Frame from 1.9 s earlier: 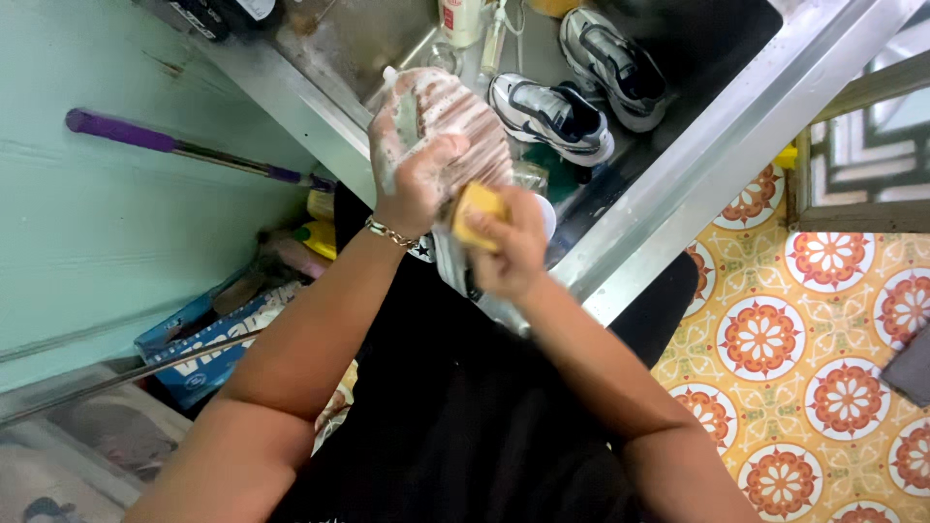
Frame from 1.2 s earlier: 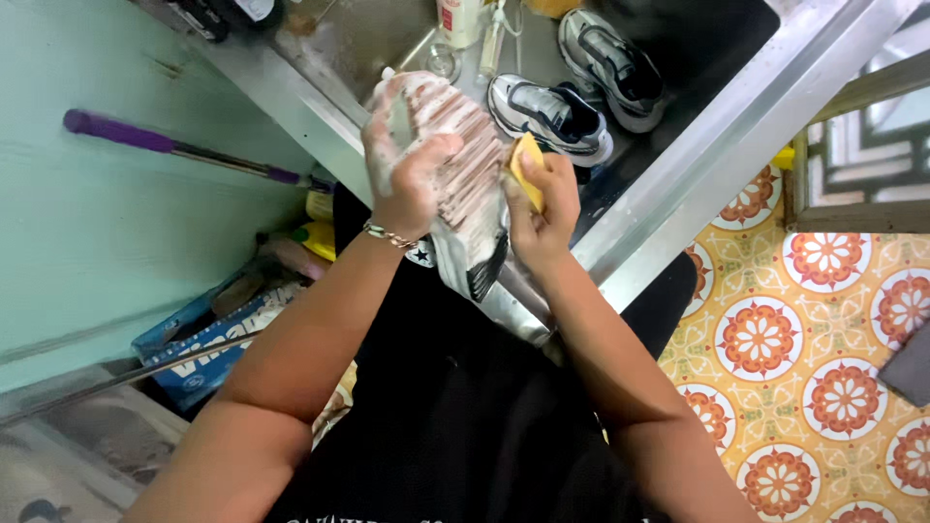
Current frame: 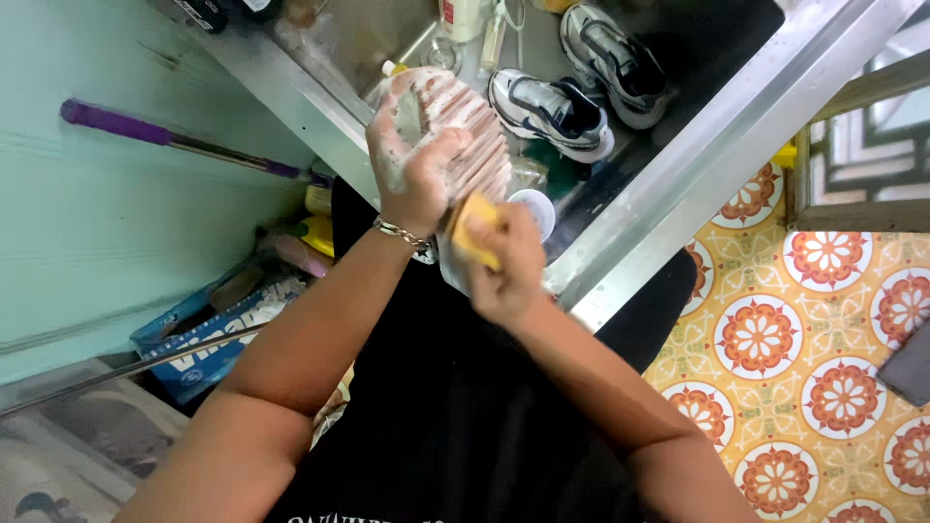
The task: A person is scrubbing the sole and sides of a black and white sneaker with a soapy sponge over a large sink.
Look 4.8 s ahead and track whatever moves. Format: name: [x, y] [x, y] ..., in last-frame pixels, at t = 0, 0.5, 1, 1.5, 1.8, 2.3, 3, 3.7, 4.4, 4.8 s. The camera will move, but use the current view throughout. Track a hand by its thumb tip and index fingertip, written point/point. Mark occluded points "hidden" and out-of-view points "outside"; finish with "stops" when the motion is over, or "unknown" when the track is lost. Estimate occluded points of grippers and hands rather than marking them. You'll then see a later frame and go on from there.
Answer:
black and white high-top sneaker: [458, 163] [470, 178] [463, 180] [462, 179] [460, 189] [474, 201] [473, 200] [461, 209] [464, 213] [470, 204]
yellow scrubbing brush: [477, 231] [537, 193] [528, 179] [514, 203] [514, 201] [513, 214] [495, 231] [497, 256] [505, 241] [471, 284]
left hand: [456, 134]/[443, 87] [475, 144]/[463, 111] [459, 141]/[442, 102] [457, 137]/[434, 86] [459, 141]/[415, 98] [490, 138]/[467, 102] [469, 154]/[443, 101] [448, 162]/[409, 114] [452, 168]/[411, 124] [461, 166]/[432, 117]
right hand: [476, 254]/[473, 227] [521, 212]/[532, 202] [525, 196]/[525, 174] [507, 223]/[508, 203] [507, 223]/[509, 199] [522, 213]/[517, 206] [516, 202]/[507, 207] [520, 227]/[517, 239] [529, 212]/[518, 220] [491, 250]/[484, 253]

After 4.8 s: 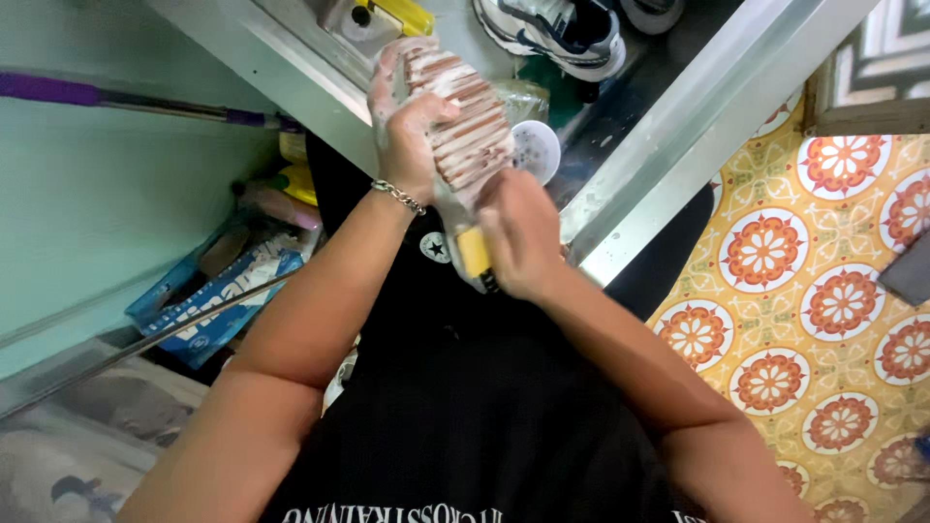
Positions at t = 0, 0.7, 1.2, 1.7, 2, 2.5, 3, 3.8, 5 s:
black and white high-top sneaker: [462, 154] [466, 163] [462, 156] [464, 168] [439, 181] [454, 103] [541, 130] [467, 103] [457, 116]
yellow scrubbing brush: [472, 251] [508, 175] [463, 237] [490, 202] [555, 156] [630, 126] [710, 6] [545, 48] [502, 121]
left hand: [448, 109]/[406, 48] [447, 115]/[414, 57] [451, 114]/[428, 61] [445, 120]/[397, 65] [393, 116]/[364, 58] [325, 97]/[307, 59] [522, 226]/[485, 58] outside/[448, 26] outside/[474, 42]
right hand: [492, 214]/[483, 212] [532, 143]/[522, 142] [479, 195]/[479, 196] [521, 162]/[506, 164] [589, 115]/[574, 129] [594, 118]/[585, 109] [588, 151]/[633, 4] [522, 91]/[542, 55] [490, 165]/[480, 128]

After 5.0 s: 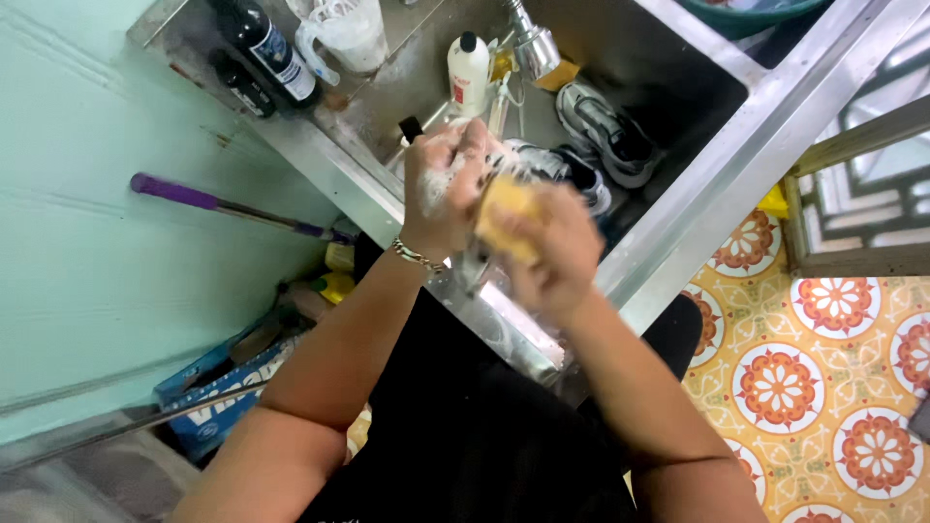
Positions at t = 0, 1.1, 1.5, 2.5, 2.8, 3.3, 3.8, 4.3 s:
black and white high-top sneaker: [477, 211] [477, 201] [474, 197] [474, 203] [464, 199] [444, 190] [487, 173] [481, 197]
yellow scrubbing brush: [507, 218] [502, 236] [518, 199] [535, 237] [536, 237] [536, 237] [475, 237] [514, 200]
left hand: [480, 127]/[491, 170] [499, 147]/[485, 154] [492, 137]/[481, 146] [493, 152]/[491, 151] [456, 141]/[481, 154] [413, 134]/[470, 143] [470, 111]/[503, 130] [468, 109]/[509, 140]
right hand: [497, 246]/[492, 223] [495, 243]/[496, 237] [503, 220]/[511, 210] [529, 239]/[533, 234] [532, 287]/[533, 286] [523, 241]/[542, 217] [504, 200]/[513, 216] [547, 159]/[539, 178]

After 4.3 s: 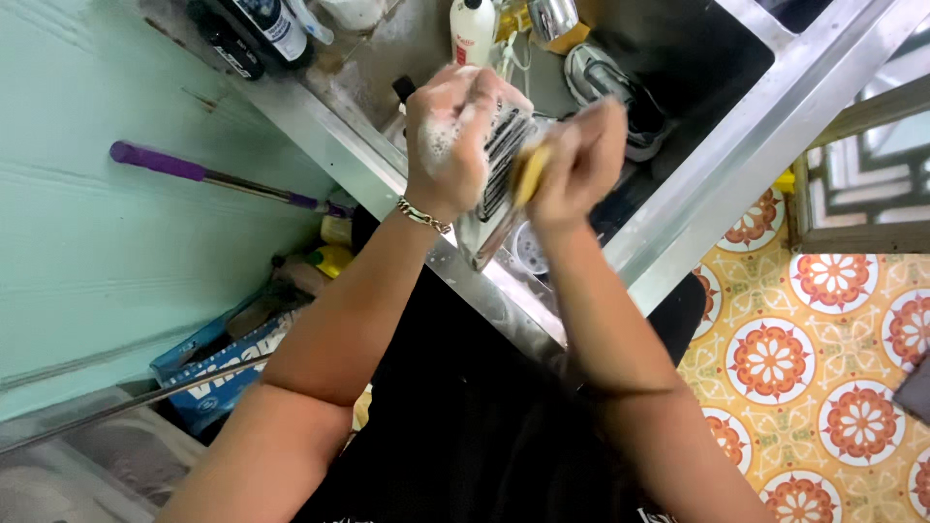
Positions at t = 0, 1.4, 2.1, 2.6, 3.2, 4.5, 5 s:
black and white high-top sneaker: [494, 171] [502, 177] [520, 179] [524, 159] [550, 189] [521, 231] [539, 201]
yellow scrubbing brush: [530, 174] [527, 165] [551, 167] [540, 208] [576, 160] [583, 154] [506, 161]
left hand: [483, 71]/[526, 107] [478, 91]/[524, 122] [494, 116]/[529, 137] [479, 231]/[509, 82] [539, 288]/[519, 99] [537, 305]/[538, 214] [537, 338]/[513, 338]
right hand: [569, 130]/[558, 150] [581, 111]/[563, 158] [595, 109]/[581, 156] [569, 132]/[593, 186] [588, 85]/[624, 140] [613, 130]/[599, 152] [563, 207]/[528, 204]

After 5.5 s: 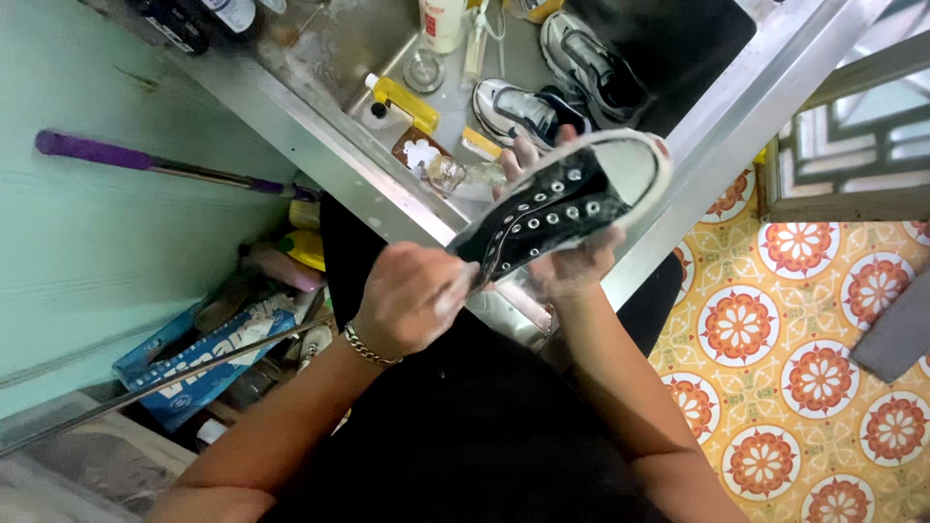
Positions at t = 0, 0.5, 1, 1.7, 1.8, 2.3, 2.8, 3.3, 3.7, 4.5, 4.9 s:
black and white high-top sneaker: [555, 206] [487, 216] [469, 234] [451, 248] [451, 252] [455, 247] [468, 237] [438, 203] [437, 236] [426, 218] [426, 227]
white and navy running shoe: [523, 116] [523, 116] [523, 116] [523, 116] [523, 116] [523, 116] [523, 116] [523, 116] [518, 111] [504, 75] [504, 75]
black handled brush: hidden hidden hidden hidden hidden hidden hidden hidden hidden [542, 140] [521, 226]
left hand: [476, 280]/[470, 282] [438, 263]/[430, 271] [432, 304]/[434, 305] [419, 273]/[419, 281] [421, 277]/[418, 284] [450, 298]/[438, 297] [485, 277]/[520, 250] [400, 205]/[427, 210] [403, 276]/[389, 269] [404, 246]/[427, 204] [391, 229]/[426, 208]
right hand: [622, 240]/[568, 128] [535, 210]/[555, 159] [597, 184]/[539, 168] [460, 266]/[440, 246] [462, 246]/[456, 248] [481, 223]/[485, 227] [482, 254]/[472, 247] [476, 183]/[477, 161] [567, 142]/[566, 146] [550, 163]/[578, 129] [550, 225]/[558, 229]

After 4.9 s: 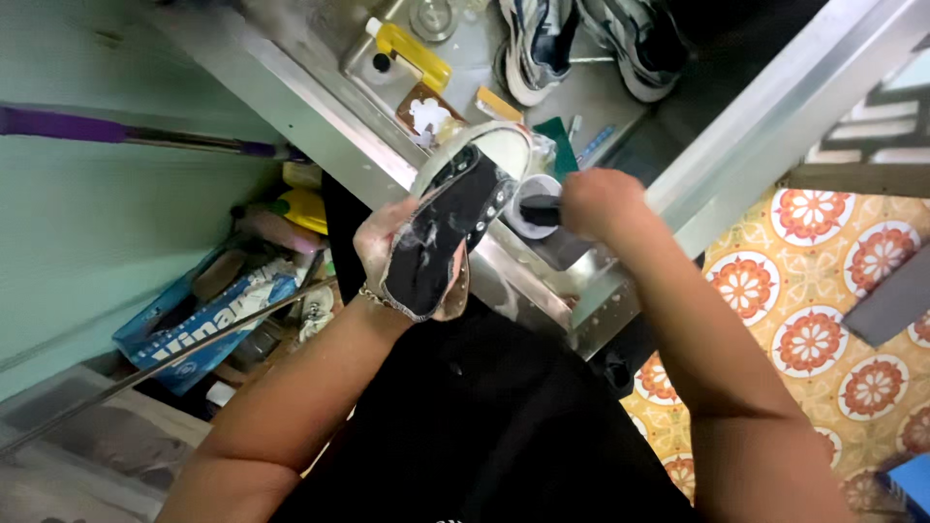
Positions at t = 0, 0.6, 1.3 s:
black and white high-top sneaker: [448, 218] [455, 224] [493, 230]
black handled brush: [545, 211] [583, 169] [539, 196]
left hand: [410, 219]/[447, 198] [372, 198]/[455, 177] [402, 185]/[513, 171]
right hand: [577, 212]/[584, 214] [619, 223]/[606, 190] [560, 229]/[556, 225]

